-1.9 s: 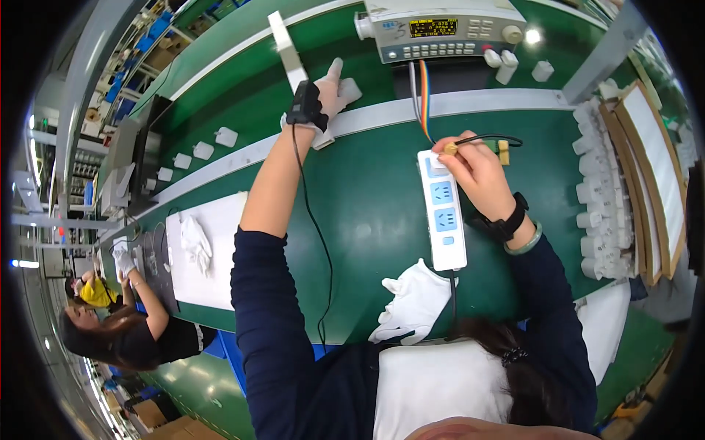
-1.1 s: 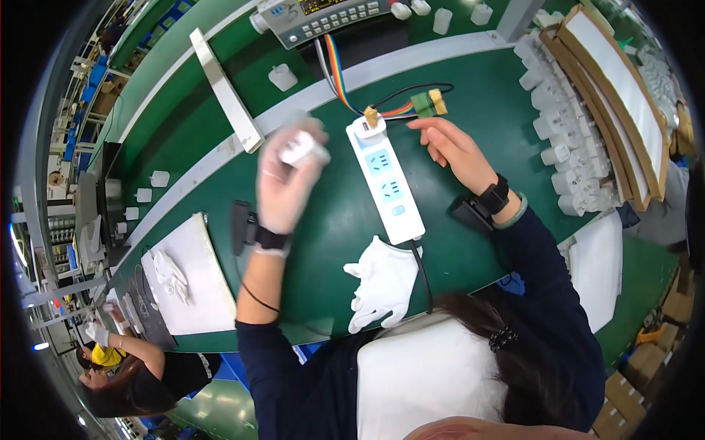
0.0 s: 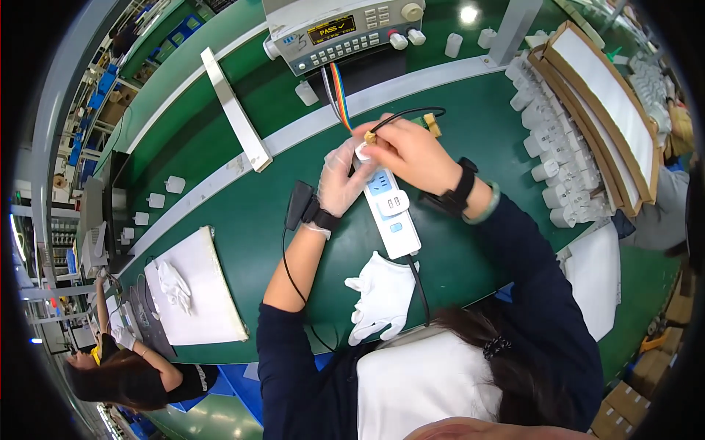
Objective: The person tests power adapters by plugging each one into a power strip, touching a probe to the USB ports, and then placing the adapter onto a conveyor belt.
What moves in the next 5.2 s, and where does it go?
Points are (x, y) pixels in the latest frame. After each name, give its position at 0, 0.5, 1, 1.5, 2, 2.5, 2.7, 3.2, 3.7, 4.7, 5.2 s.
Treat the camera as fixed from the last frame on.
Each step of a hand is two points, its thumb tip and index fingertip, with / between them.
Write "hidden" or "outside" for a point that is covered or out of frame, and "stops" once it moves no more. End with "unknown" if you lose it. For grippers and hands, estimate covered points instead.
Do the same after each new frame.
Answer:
white USB power adapter: (365, 152) (367, 149) (253, 114) (282, 104) stops
white USB power adapter: (392, 203) (392, 203) (392, 203) (392, 203) (392, 203) (392, 203) (385, 209) (392, 206) (265, 102) (298, 100) (298, 100)
white USB power adapter: (175, 185) (175, 185) (175, 185) (160, 198) (340, 135) (367, 152) stops
white USB power adapter: (156, 200) (156, 200) (156, 200) (156, 200) (156, 200) (156, 200) (156, 200) (156, 200) (156, 200) (328, 181) (393, 208)
yellow USB test probe with black cable: (370, 137) (405, 179) (396, 198) (397, 197) (392, 197) (396, 196) (393, 199) (373, 129) (368, 140) stops
left hand: (378, 163)/(373, 133) (379, 162)/(374, 132) (272, 111)/(263, 92) (190, 169)/(185, 169) (340, 150)/(338, 111) (363, 170)/(360, 130) (389, 220)/(395, 184) (395, 218)/(401, 188) (268, 111)/(261, 86) (328, 194)/(321, 160) (392, 225)/(399, 187)
right hand: (371, 142)/(364, 131) (402, 187)/(397, 187) (395, 207)/(387, 202) (395, 208)/(387, 201) (387, 211)/(380, 202) (391, 211)/(384, 202) (390, 208)/(383, 200) (372, 137)/(368, 139) (396, 161)/(390, 144) (404, 165)/(396, 151) (403, 169)/(395, 156)

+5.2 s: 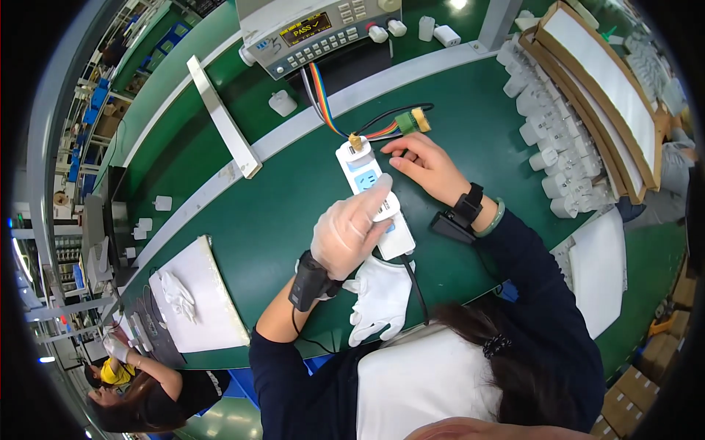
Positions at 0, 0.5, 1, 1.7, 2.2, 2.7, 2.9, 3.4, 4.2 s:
white USB power adapter: (356, 153) (356, 153) (354, 147) (260, 118) (283, 98) stops
white USB power adapter: (163, 203) (163, 203) (163, 203) (163, 203) (211, 175) (278, 144) (340, 134) (354, 150) (354, 150)
yellow USB test probe with black cable: (356, 142) (356, 142) (382, 164) (383, 200) (370, 211) (387, 198) (384, 200) (378, 200) (360, 129)
left hand: (386, 223)/(390, 184) (355, 180)/(338, 139) (369, 159)/(359, 131) (264, 115)/(246, 96) (162, 206)/(160, 199) (284, 156)/(279, 128) (343, 155)/(340, 116) (347, 171)/(358, 131) (389, 216)/(391, 185)
right hand: (395, 163)/(386, 151) (380, 148)/(368, 134) (383, 171)/(376, 168) (383, 209)/(372, 201) (371, 221)/(359, 211) (387, 213)/(376, 201) (384, 213)/(373, 202) (381, 214)/(369, 201) (363, 132)/(357, 132)

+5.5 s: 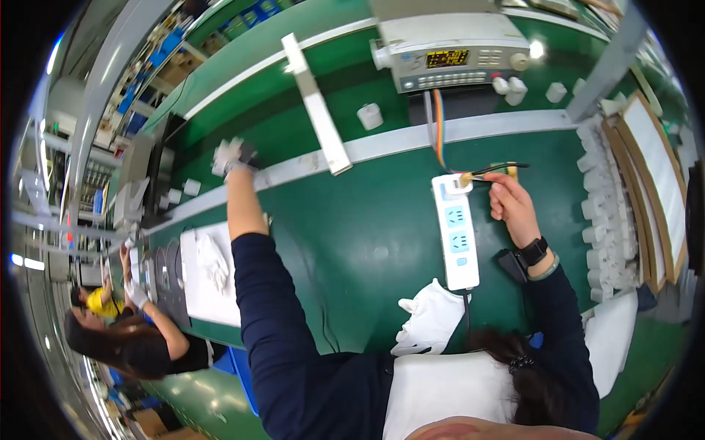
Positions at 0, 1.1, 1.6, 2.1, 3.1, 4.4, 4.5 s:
white USB power adapter: (457, 185) (457, 185) (461, 183) (457, 175) (422, 114) stops
white USB power adapter: (224, 161) (469, 234) stops
white USB power adapter: (192, 187) (192, 187) (192, 187) (192, 187) (256, 145) (467, 184) (467, 184)
yellow USB test probe with black cable: (465, 178) (465, 178) (506, 154) (483, 227) (477, 236) (505, 211) (502, 199)
left hand: (240, 137)/(233, 143) (453, 241)/(464, 216) (457, 198)/(457, 170) (453, 189)/(452, 156) (279, 146)/(273, 132) (459, 247)/(471, 220) (460, 249)/(472, 222)
right hand: (495, 185)/(484, 178) (490, 189)/(477, 184) (488, 169)/(479, 160) (478, 234)/(476, 227) (487, 220)/(474, 212) (484, 219)/(475, 212) (488, 207)/(478, 200)

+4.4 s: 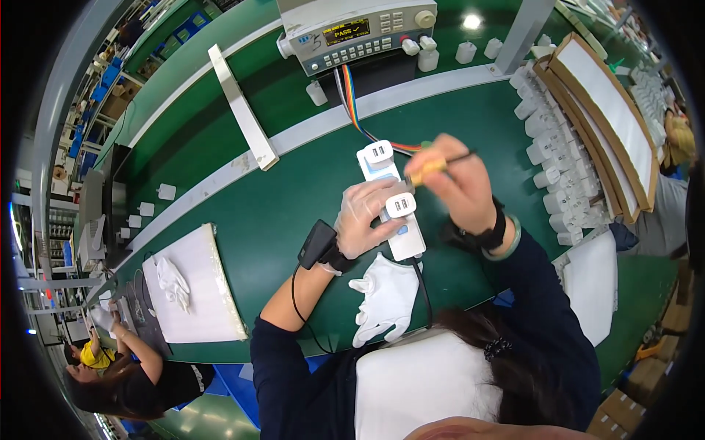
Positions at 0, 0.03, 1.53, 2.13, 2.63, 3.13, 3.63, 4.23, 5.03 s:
white USB power adapter: (400, 206) (401, 206) (317, 100) (317, 100) (317, 100) hidden hidden hidden hidden
white USB power adapter: (378, 153) (378, 153) (378, 153) (378, 153) (382, 154) (331, 121) (310, 103) stops
white USB power adapter: (166, 191) (166, 191) (228, 140) (400, 206) stops
yellow USB test probe with black cable: (428, 169) (421, 158) (386, 141) (386, 141) (411, 121) (406, 195) (403, 203) stops
left hand: (398, 220)/(401, 189) (399, 221)/(403, 190) (227, 158)/(227, 145) (392, 221)/(395, 190) (385, 170)/(378, 139) (344, 135)/(326, 102) (301, 128)/(289, 100) (354, 197)/(365, 182) (354, 192)/(365, 180)
right hand: (409, 184)/(397, 179) (409, 171)/(397, 166) (431, 156)/(420, 153) (424, 162)/(412, 160) (404, 134)/(391, 129) (409, 202)/(401, 197) (419, 190)/(406, 185) (402, 178)/(391, 184) (401, 181)/(393, 186)

